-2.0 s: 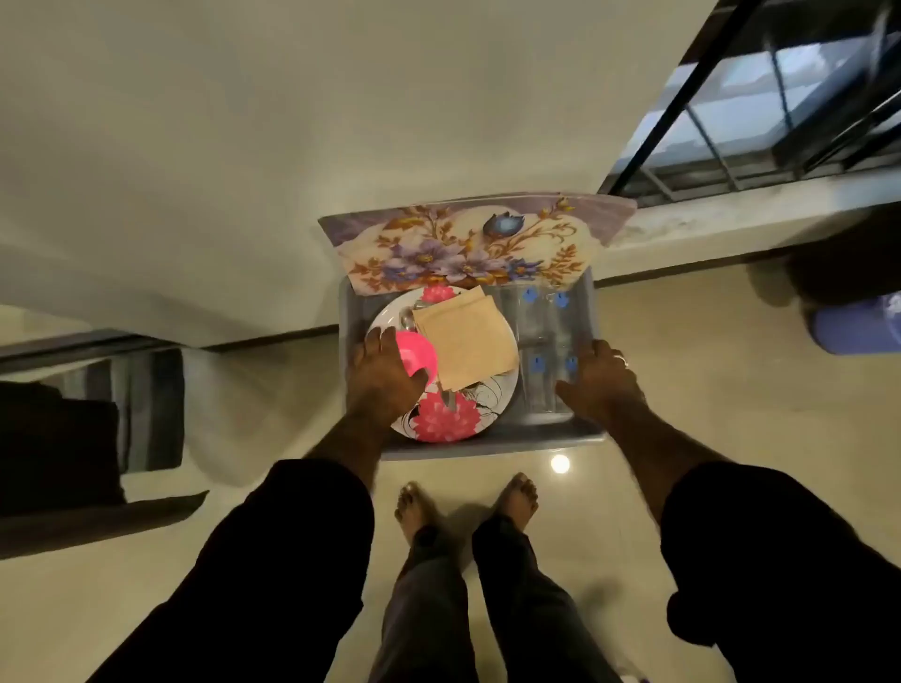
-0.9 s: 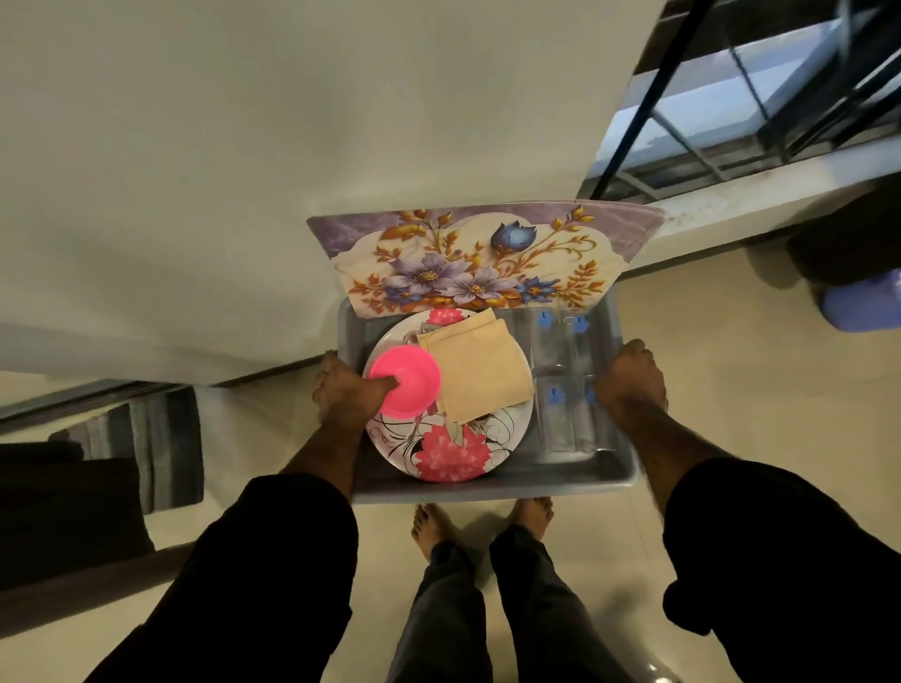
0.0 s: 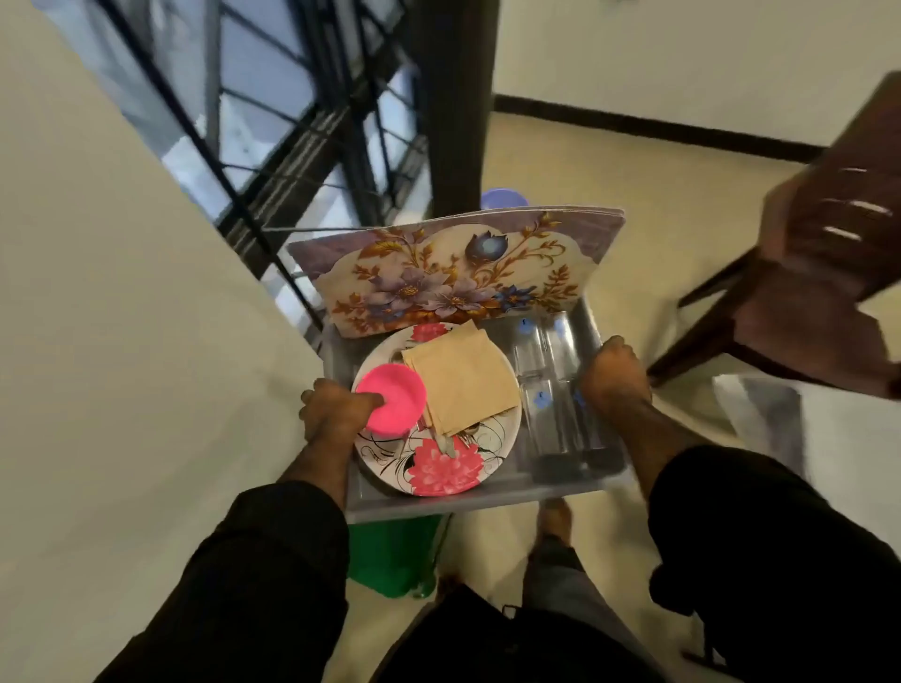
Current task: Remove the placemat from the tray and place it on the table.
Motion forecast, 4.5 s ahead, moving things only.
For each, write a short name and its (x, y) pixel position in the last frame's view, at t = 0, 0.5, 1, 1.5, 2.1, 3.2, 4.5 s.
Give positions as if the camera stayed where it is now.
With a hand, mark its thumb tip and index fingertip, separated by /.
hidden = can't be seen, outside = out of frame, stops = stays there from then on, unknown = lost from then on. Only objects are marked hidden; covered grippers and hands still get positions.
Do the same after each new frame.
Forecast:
grey plastic tray with tableware: (472, 406) (674, 534) outside outside outside outside outside
floral placemat: (458, 272) (811, 399) outside hidden hidden outside hidden
left hand: (390, 396)/(335, 394) (587, 464)/(530, 418) outside outside outside outside outside
right hand: (589, 380)/(609, 359) (890, 625)/outside outside unknown

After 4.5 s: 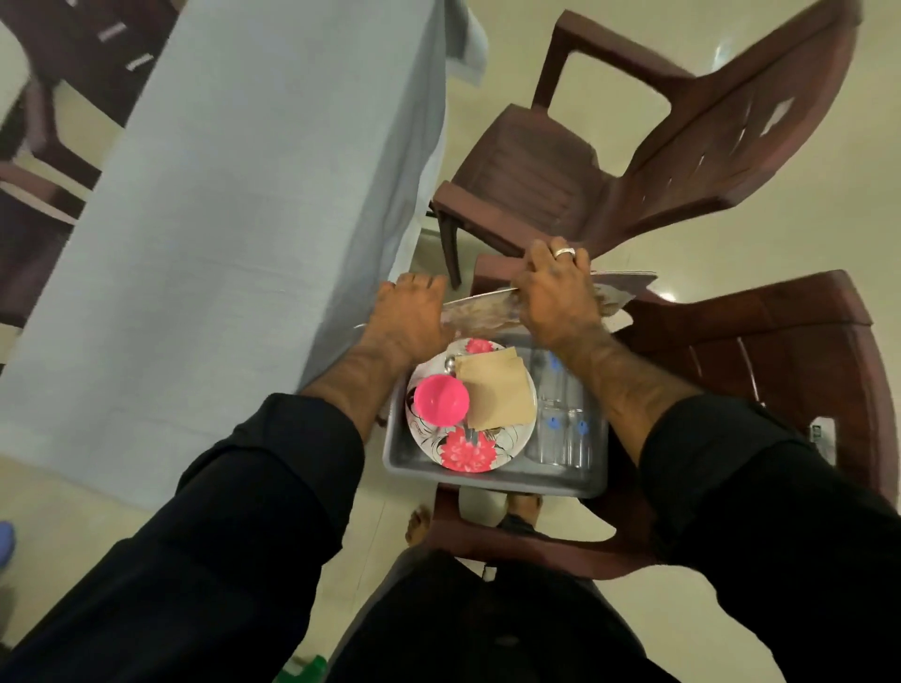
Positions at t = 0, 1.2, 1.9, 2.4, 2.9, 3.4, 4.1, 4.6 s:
floral placemat: hidden hidden hidden (267, 426) (270, 416) (268, 422) (211, 443) (137, 381)
floral placemat: (496, 308) (84, 466) (171, 394) (167, 379) (155, 383) (153, 390) (94, 402) outside
left hand: (456, 327)/(436, 293) outside/(39, 449) (127, 395)/(123, 383) (139, 368)/(133, 364) (125, 377)/(125, 371) (123, 379)/(123, 374) (71, 372)/(63, 367) outside
right hand: (517, 303)/(522, 290) (250, 455)/(242, 448) (279, 416)/(282, 418) (274, 428)/(263, 417) (261, 420)/(262, 415) (259, 428)/(256, 425) (217, 408)/(243, 405) outside/(16, 304)

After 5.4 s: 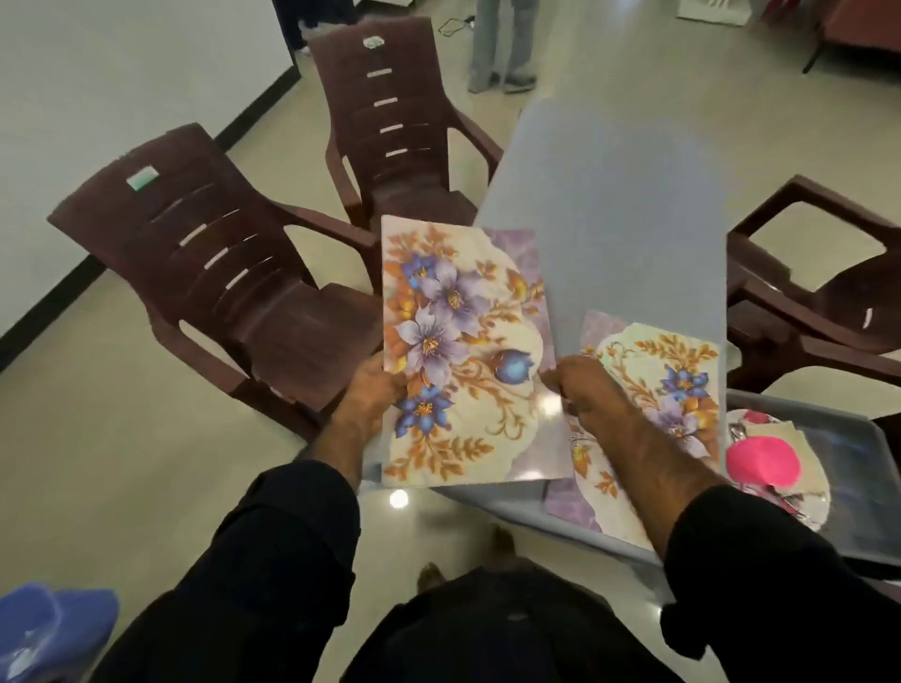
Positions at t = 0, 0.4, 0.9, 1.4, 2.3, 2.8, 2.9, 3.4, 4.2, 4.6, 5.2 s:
floral placemat: (472, 352) (456, 363) (467, 370) (476, 376) (481, 378) (502, 373) stops
floral placemat: hidden hidden (420, 285) (404, 290) (455, 205) (432, 218) (404, 250) (128, 410) outside outside outside
floral placemat: hidden hidden (408, 275) (376, 250) (388, 176) (397, 115) (331, 142) outside outside outside outside
left hand: (430, 383)/(430, 389) (418, 364)/(409, 369) (406, 336)/(408, 335) (376, 293)/(372, 297) (420, 191)/(409, 195) (366, 222)/(372, 226) (340, 247)/(341, 249) (27, 445)/(47, 441) outside outside outside
right hand: (543, 384)/(547, 381) (521, 379)/(523, 385) (526, 380)/(537, 381) (532, 386)/(558, 379) (492, 422)/(501, 365) (467, 320)/(488, 311) (444, 290)/(463, 300) (214, 390)/(223, 391) outside/(28, 379) outside (4, 162)/(22, 181)

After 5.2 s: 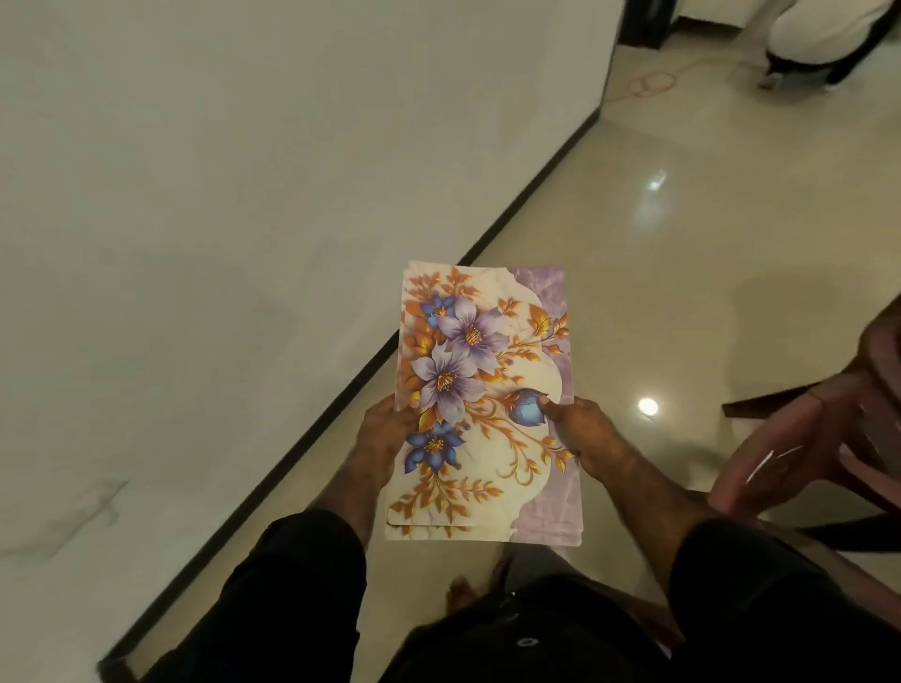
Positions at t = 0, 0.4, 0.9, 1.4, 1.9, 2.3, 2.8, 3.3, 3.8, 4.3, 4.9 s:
floral placemat: (484, 397) (543, 262) (650, 147) (792, 93) outside outside outside outside outside outside outside
floral placemat: (472, 535) (508, 356) (594, 226) (698, 157) (869, 131) outside outside outside outside outside outside
left hand: (429, 398)/(425, 410) (490, 250)/(487, 254) (609, 141)/(610, 146) (747, 96)/(750, 93) outside outside outside outside outside outside unknown
right hand: (538, 393)/(540, 410) (585, 274)/(583, 289) (687, 176)/(684, 191) (804, 145)/(805, 147) outside outside outside outside outside outside outside

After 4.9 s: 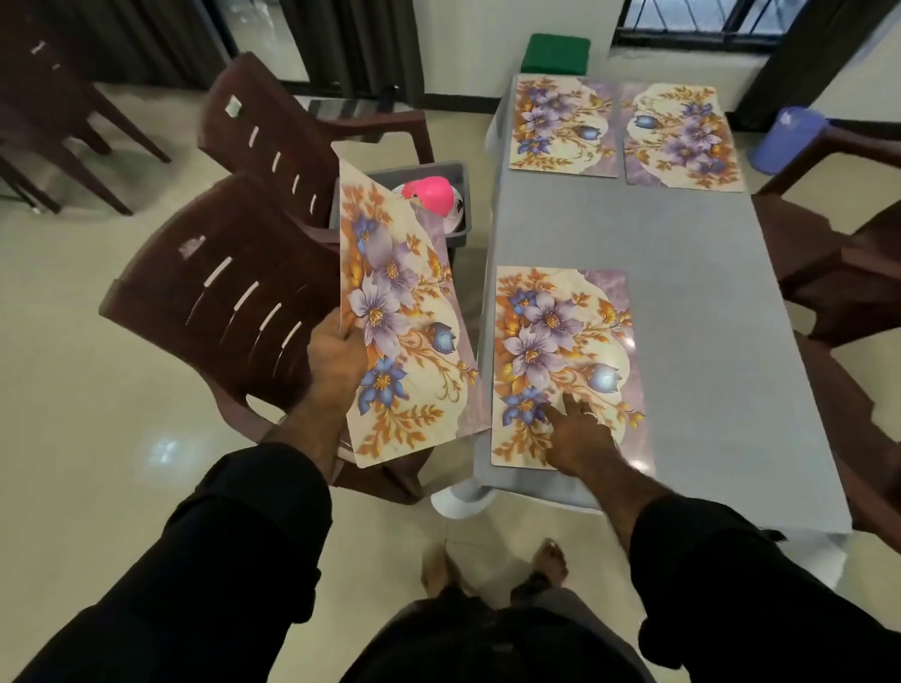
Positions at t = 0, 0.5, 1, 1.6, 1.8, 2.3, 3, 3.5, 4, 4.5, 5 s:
floral placemat: (404, 321) (387, 267) (544, 334) (726, 446) (742, 443) (733, 402) (720, 376) (716, 383) stops
left hand: (366, 320)/(374, 320) (331, 285)/(338, 279) (484, 323)/(488, 334) (735, 385)/(721, 336) (706, 383)/(703, 377) (713, 460)/(682, 403) (700, 454)/(684, 386) (701, 450)/(685, 369) stops
right hand: (541, 449)/(543, 401) (511, 397)/(519, 379) (649, 372)/(637, 374) (844, 389)/(817, 380) (851, 384)/(832, 344) (806, 498)/(792, 454) (804, 455)/(797, 417) (795, 441)/(795, 376) (794, 446)/(792, 378) (797, 453)/(796, 382) (802, 451)/(798, 380)

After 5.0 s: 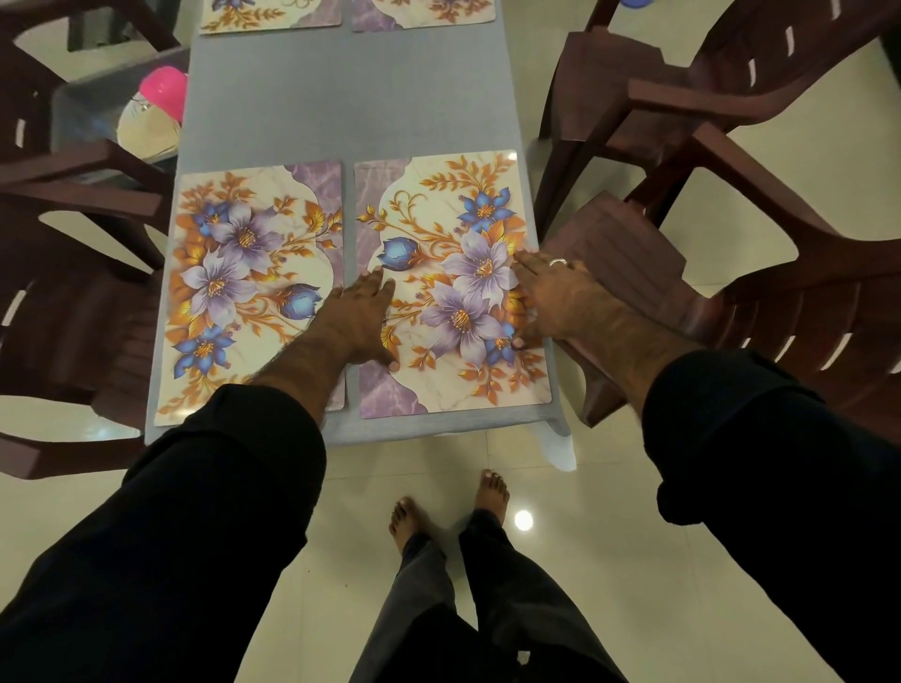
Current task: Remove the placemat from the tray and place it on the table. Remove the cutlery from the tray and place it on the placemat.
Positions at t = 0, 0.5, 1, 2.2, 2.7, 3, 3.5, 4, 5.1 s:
floral placemat: (255, 286) (255, 286) (255, 286) (237, 258) (240, 240) (238, 246) (236, 251) (234, 251) (192, 274)
left hand: (402, 363)/(388, 274) (403, 365)/(388, 276) (395, 335)/(381, 236) (195, 336)/(186, 264) (193, 323)/(188, 248) (192, 336)/(188, 257) (191, 343)/(188, 264) (192, 340)/(187, 260) (149, 498)/(101, 391)
right hand: (507, 338)/(512, 255) (508, 341)/(512, 255) (493, 311)/(498, 233) (276, 330)/(285, 252) (281, 307)/(300, 229) (283, 315)/(300, 237) (282, 322)/(300, 244) (283, 320)/(302, 242) (235, 457)/(234, 360)

